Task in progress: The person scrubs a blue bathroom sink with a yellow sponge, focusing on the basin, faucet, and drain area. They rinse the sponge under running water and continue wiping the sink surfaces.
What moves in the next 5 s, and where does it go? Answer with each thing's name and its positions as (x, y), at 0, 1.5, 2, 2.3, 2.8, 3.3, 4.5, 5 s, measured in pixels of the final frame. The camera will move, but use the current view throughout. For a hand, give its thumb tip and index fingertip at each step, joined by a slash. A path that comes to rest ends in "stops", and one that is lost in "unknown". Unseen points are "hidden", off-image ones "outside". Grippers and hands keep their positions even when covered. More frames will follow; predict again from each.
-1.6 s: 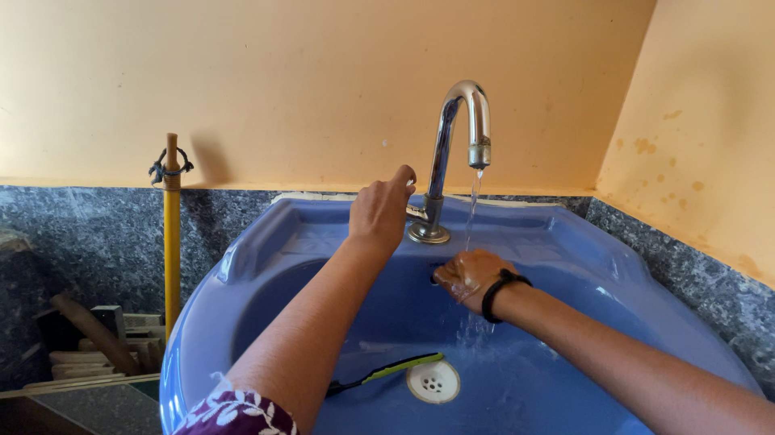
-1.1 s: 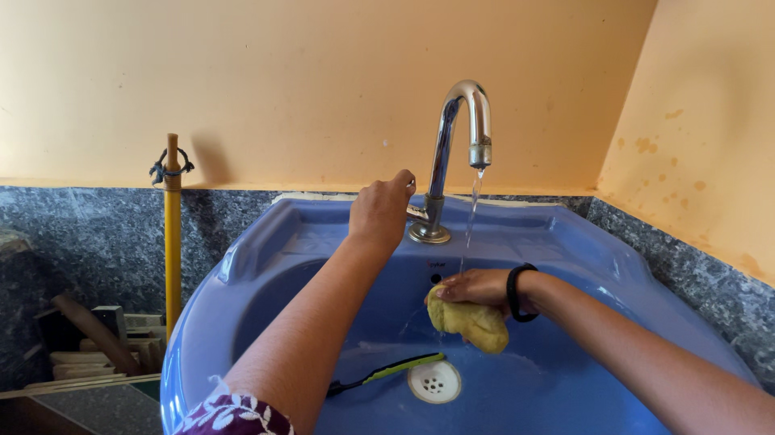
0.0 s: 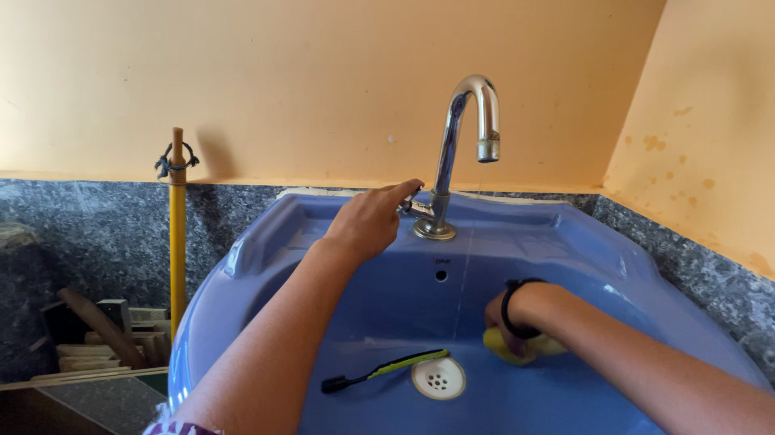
yellow sponge: (518, 346) (432, 429) (456, 381) (479, 411) (554, 404) (541, 389) (447, 235) (435, 239)
left hand: (393, 213)/(414, 183) (394, 219)/(416, 183) (397, 220)/(417, 182) (397, 219)/(413, 181) (390, 236)/(403, 189) (386, 239)/(391, 219) (391, 255)/(392, 226) (388, 251)/(399, 230)
right hand: (516, 366)/(493, 335) (479, 432)/(460, 411) (469, 394)/(441, 357) (479, 427)/(469, 392) (495, 426)/(481, 386) (528, 396)/(506, 367) (472, 249)/(449, 228) (473, 251)/(433, 233)

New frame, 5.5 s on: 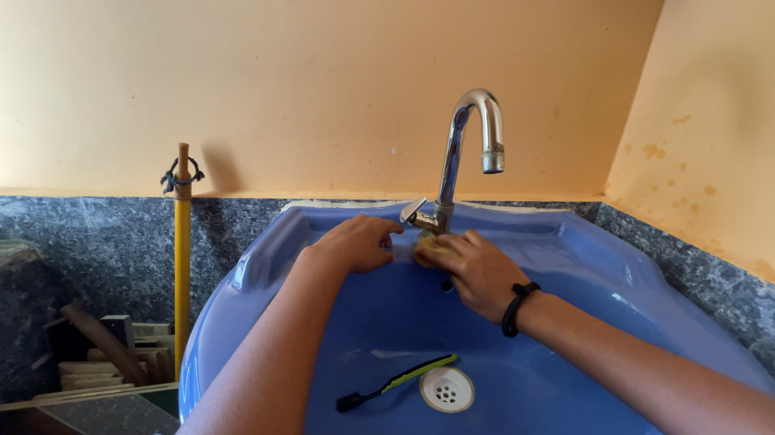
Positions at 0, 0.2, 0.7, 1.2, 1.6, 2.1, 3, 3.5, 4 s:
yellow sponge: (429, 251) (451, 244) (437, 251) (446, 247) (425, 261) (411, 239) (430, 249) (428, 243) (426, 238)
left hand: (389, 259)/(399, 229) (389, 259)/(398, 230) (389, 260)/(398, 233) (395, 258)/(395, 246) (427, 247)/(404, 241) (401, 258)/(400, 238) (415, 267)/(418, 258) (406, 248)/(408, 247) (414, 259)/(415, 246)
right hand: (463, 268)/(427, 247) (488, 255)/(448, 240) (475, 264)/(434, 246) (455, 277)/(448, 234) (439, 293)/(422, 234) (484, 262)/(464, 227) (482, 273)/(459, 244) (486, 275)/(460, 253) (484, 275)/(462, 251)

